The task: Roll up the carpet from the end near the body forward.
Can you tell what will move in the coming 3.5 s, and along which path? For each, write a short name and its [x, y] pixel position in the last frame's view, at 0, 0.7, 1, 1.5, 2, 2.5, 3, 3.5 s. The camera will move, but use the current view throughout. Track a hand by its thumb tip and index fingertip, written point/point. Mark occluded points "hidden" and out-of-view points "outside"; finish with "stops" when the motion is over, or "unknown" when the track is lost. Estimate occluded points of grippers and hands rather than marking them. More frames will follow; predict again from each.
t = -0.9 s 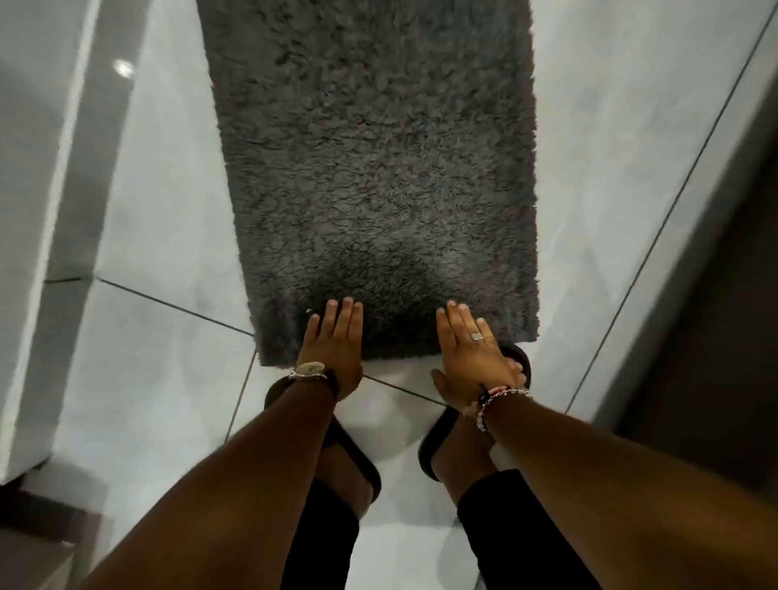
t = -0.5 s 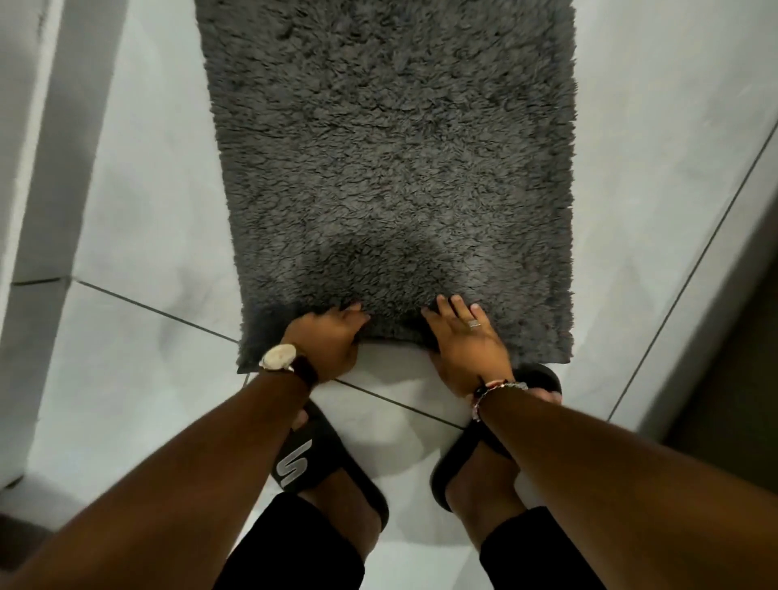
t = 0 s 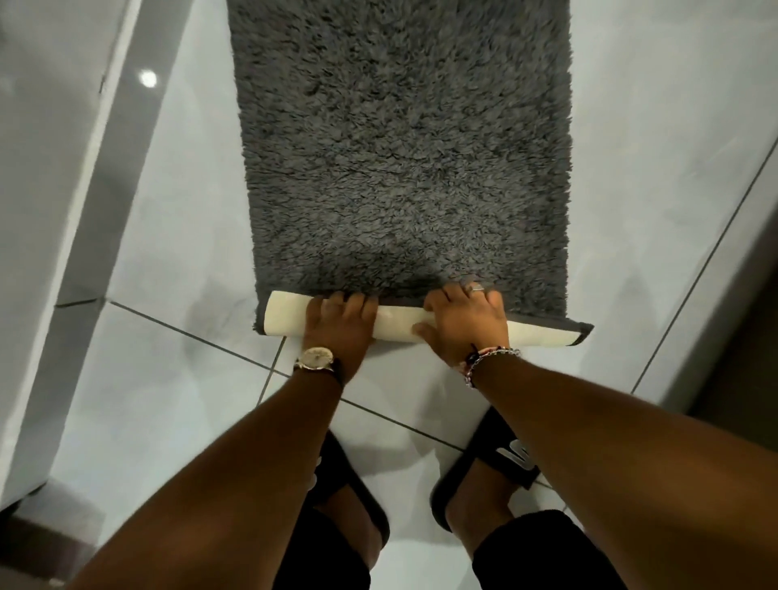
gray shaggy carpet with cream backing: [407, 164] [398, 118] [400, 80] [406, 47] [405, 11] outside outside outside
left hand: [366, 336]/[368, 299] [370, 251]/[383, 214] [393, 241]/[371, 185] [394, 134]/[355, 75] [391, 54]/outside [391, 22]/outside outside outside
right hand: [418, 328]/[433, 305] [428, 278]/[435, 221] [399, 223]/[432, 174] [417, 168]/[430, 107] [419, 126]/[442, 32] outside outside outside

